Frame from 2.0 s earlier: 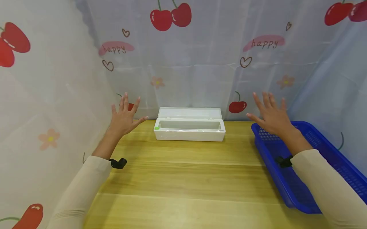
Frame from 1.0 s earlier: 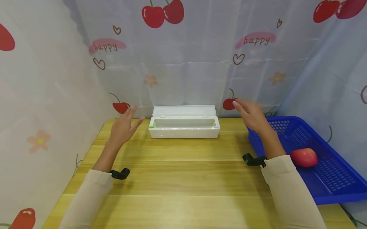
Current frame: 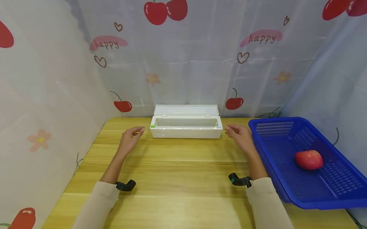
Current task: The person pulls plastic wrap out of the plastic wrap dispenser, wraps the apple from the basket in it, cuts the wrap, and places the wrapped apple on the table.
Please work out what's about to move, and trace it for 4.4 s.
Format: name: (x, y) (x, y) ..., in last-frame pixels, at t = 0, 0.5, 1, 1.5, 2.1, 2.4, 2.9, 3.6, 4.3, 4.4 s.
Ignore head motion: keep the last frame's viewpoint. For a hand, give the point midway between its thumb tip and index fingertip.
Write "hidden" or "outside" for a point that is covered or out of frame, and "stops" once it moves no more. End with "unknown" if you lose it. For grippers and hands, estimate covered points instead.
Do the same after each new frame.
left hand: (146, 128) (150, 132) (153, 134) (159, 133) (161, 133) (164, 134) stops
right hand: (228, 126) (224, 133) (221, 135) (219, 134) (217, 135) (216, 135) (216, 134) (216, 134) (218, 136) (219, 136)

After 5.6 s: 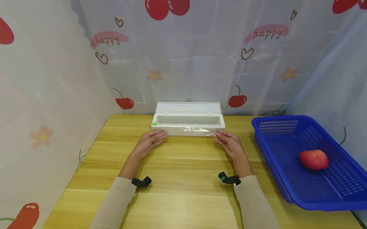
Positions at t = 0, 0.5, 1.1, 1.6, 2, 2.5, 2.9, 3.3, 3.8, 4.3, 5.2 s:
clear plastic wrap sheet: (189, 130) (189, 130) (189, 128) (188, 127) (188, 127) (188, 128) (189, 130) (189, 131) (189, 133) (189, 136) (190, 141)
left hand: (163, 133) (161, 132) (160, 130) (159, 128) (158, 128) (158, 130) (157, 132) (157, 134) (156, 137) (156, 139) (154, 150)
right hand: (219, 132) (219, 131) (220, 128) (220, 126) (221, 127) (222, 129) (223, 132) (224, 134) (226, 137) (229, 142) (232, 151)

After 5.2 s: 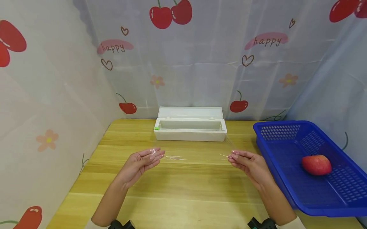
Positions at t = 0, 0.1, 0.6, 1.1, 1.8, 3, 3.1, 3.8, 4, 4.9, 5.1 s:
clear plastic wrap sheet: (192, 144) (192, 145) (192, 147) (192, 149) (192, 150) (192, 154) (191, 155) (190, 157) (190, 158) (189, 162) (189, 163)
left hand: (157, 153) (157, 154) (154, 157) (153, 160) (150, 161) (151, 168) (151, 168) (155, 169) (156, 171) (156, 181) (156, 182)
right hand: (234, 154) (234, 155) (235, 158) (237, 162) (241, 162) (238, 171) (237, 170) (232, 173) (229, 176) (226, 187) (226, 187)

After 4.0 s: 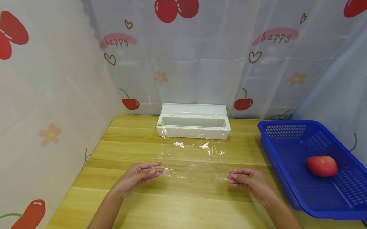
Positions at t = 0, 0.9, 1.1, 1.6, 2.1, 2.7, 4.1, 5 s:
left hand: (159, 168) (159, 178) (159, 180) (159, 181) (157, 180) (154, 179) (162, 174) (161, 175)
right hand: (233, 176) (229, 186) (229, 186) (228, 190) (228, 192) (234, 191) (264, 165) (302, 148)

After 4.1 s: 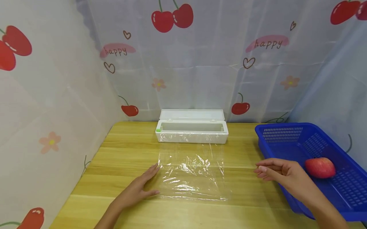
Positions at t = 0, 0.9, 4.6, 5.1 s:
right hand: (261, 167) (298, 149) unknown

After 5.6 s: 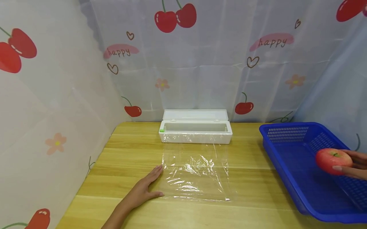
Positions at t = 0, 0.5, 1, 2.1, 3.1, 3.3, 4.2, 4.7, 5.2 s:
red apple: hidden (336, 156) (315, 155) (251, 161) (221, 155) (215, 154) (204, 150) (202, 150) (198, 152)

